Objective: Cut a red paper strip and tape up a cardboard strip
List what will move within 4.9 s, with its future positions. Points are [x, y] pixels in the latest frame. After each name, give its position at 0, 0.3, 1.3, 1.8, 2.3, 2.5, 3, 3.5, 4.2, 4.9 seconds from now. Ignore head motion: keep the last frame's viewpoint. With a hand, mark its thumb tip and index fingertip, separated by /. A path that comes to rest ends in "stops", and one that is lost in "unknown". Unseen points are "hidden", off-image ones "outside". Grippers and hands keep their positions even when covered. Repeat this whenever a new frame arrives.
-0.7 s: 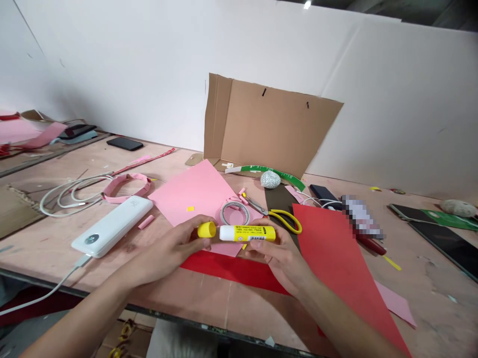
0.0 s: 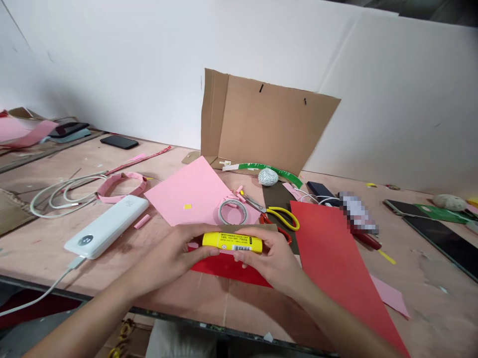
yellow glue stick: [235, 242] [230, 241] [258, 191] [262, 196] stops
yellow glue stick cap: [211, 240] [205, 238] [253, 187] stops
white tape roll: [232, 213] [232, 213] [232, 213] [231, 211] [216, 243] [219, 241] [218, 241] [222, 242] stops
left hand: [219, 249]/[224, 231] [213, 247]/[218, 230] [201, 230]/[205, 235] [200, 230]/[207, 226] [205, 241]/[215, 238] [201, 240]/[211, 237] [208, 247]/[216, 242] stops
right hand: [231, 256]/[232, 236] [227, 256]/[225, 235] [254, 210]/[240, 204] [238, 220]/[234, 223] [234, 252]/[222, 250] [245, 251]/[228, 249] [237, 257]/[218, 252] [239, 254]/[235, 261] [239, 258]/[235, 268] [241, 259]/[230, 271]

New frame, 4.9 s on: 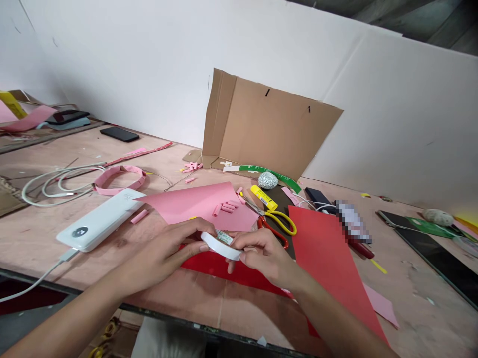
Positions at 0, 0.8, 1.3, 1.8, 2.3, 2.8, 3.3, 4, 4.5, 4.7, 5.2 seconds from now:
white tape roll: [223, 245] [222, 242] [239, 222] [231, 226] [232, 230] [231, 229] [223, 226] [216, 234] [218, 234] [220, 233] [242, 230]
short white tape piece: hidden hidden hidden hidden [208, 230] [195, 229] [196, 233] [212, 249] [202, 247] [200, 244] [172, 223]
left hand: [206, 243]/[215, 238] [204, 234]/[213, 232] [206, 227]/[209, 222] [220, 233]/[223, 239] [200, 224]/[198, 233] [180, 223]/[175, 230] [172, 221]/[171, 229] [203, 246]/[207, 250] [203, 250]/[209, 252] [205, 248]/[209, 250] [186, 221]/[184, 218]
right hand: [240, 259]/[229, 271] [247, 268]/[217, 255] [233, 233]/[233, 234] [220, 245]/[221, 242] [229, 234]/[225, 242] [217, 226]/[229, 241] [219, 232]/[219, 242] [228, 251]/[219, 250] [217, 251]/[225, 265] [216, 250]/[224, 266] [230, 244]/[231, 266]

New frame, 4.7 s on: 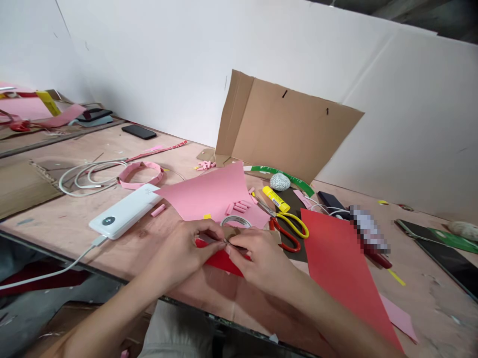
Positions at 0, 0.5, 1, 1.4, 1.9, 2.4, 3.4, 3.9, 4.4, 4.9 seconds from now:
white tape roll: [237, 229] [262, 227] [269, 212] [270, 217] stops
short white tape piece: [217, 239] [192, 216] [201, 232] [209, 242] [212, 234] [216, 229] [185, 230] [186, 231] [186, 232] [185, 228]
left hand: [222, 242]/[226, 245] [206, 216]/[203, 212] [206, 229]/[206, 217] [216, 240]/[222, 230] [210, 225]/[209, 216] [210, 222]/[207, 232] [171, 224]/[168, 234] [173, 225]/[171, 231] [166, 223]/[170, 223] [170, 220]/[173, 223]
right hand: [231, 245]/[239, 261] [248, 240]/[248, 261] [270, 222]/[264, 226] [223, 241]/[221, 243] [226, 236]/[225, 245] [223, 231]/[231, 236] [195, 231]/[202, 237] [190, 227]/[197, 229] [195, 226]/[203, 227] [243, 214]/[240, 213]

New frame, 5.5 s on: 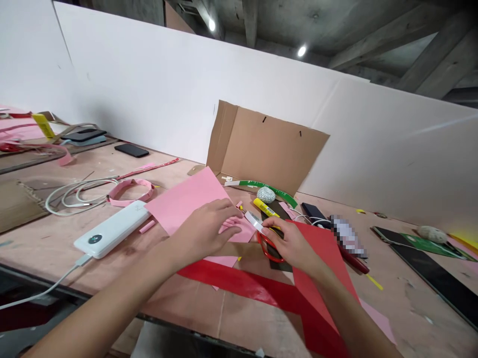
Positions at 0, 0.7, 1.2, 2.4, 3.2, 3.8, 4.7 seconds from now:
left hand: [238, 226]/[243, 221] [249, 219]/[255, 211] [252, 225]/[256, 221] [250, 225]/[253, 227] [253, 225]/[250, 229] [251, 222]/[250, 228] [248, 215]/[245, 219]
right hand: [264, 228]/[263, 235] [262, 235]/[257, 248] [252, 235]/[247, 236] [250, 237]/[248, 242] [252, 237]/[252, 245] [257, 232]/[252, 241] [264, 227]/[260, 235]

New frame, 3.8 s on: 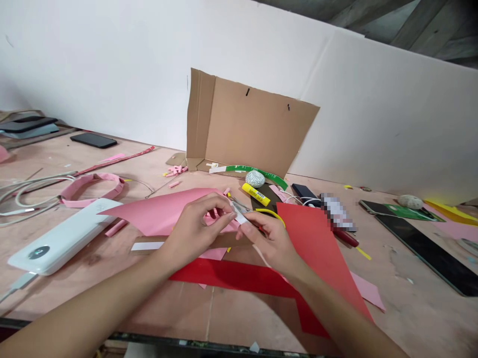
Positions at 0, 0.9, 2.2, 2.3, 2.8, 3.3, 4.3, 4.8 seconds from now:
white tape roll: [243, 216] [249, 216] [249, 210] [249, 210] [251, 207] [264, 198] [268, 227] [268, 227]
short white tape piece: hidden [235, 211] [235, 223] [235, 223] [236, 220] [227, 204] [185, 247] [191, 241]
left hand: [234, 213]/[233, 219] [230, 205]/[227, 210] [235, 220]/[233, 222] [234, 220]/[234, 225] [229, 217]/[232, 227] [226, 201]/[227, 208] [191, 245]/[203, 246] [188, 231]/[190, 234]
right hand: [241, 223]/[237, 233] [250, 216]/[247, 225] [243, 222]/[238, 226] [243, 222]/[240, 228] [243, 221]/[239, 227] [263, 207]/[256, 209] [205, 237]/[205, 247] [207, 239]/[212, 246]

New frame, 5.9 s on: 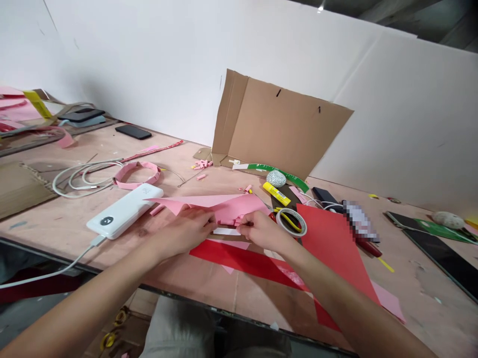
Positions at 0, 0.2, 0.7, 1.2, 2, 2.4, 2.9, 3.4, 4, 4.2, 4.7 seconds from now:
white tape roll: [291, 223] [291, 223] [291, 223] [291, 223] [290, 222] [290, 216] [285, 215] [284, 205] [285, 208] stops
left hand: [211, 223]/[213, 233] [218, 221]/[213, 232] [221, 226]/[218, 214] [220, 226]/[216, 225] [237, 218]/[236, 225] [272, 206]/[270, 216] [270, 206]/[282, 206] [270, 209]/[278, 210] [271, 212]/[270, 217] [271, 212]/[274, 207] [274, 209]/[275, 215]
right hand: [237, 231]/[241, 235] [241, 231]/[244, 236] [242, 233]/[244, 235] [240, 232]/[245, 227] [285, 223]/[287, 227] [291, 223]/[290, 228] [287, 227]/[280, 233] [272, 219]/[267, 226] [271, 223]/[268, 227] [272, 221]/[269, 226] [274, 217]/[271, 224]

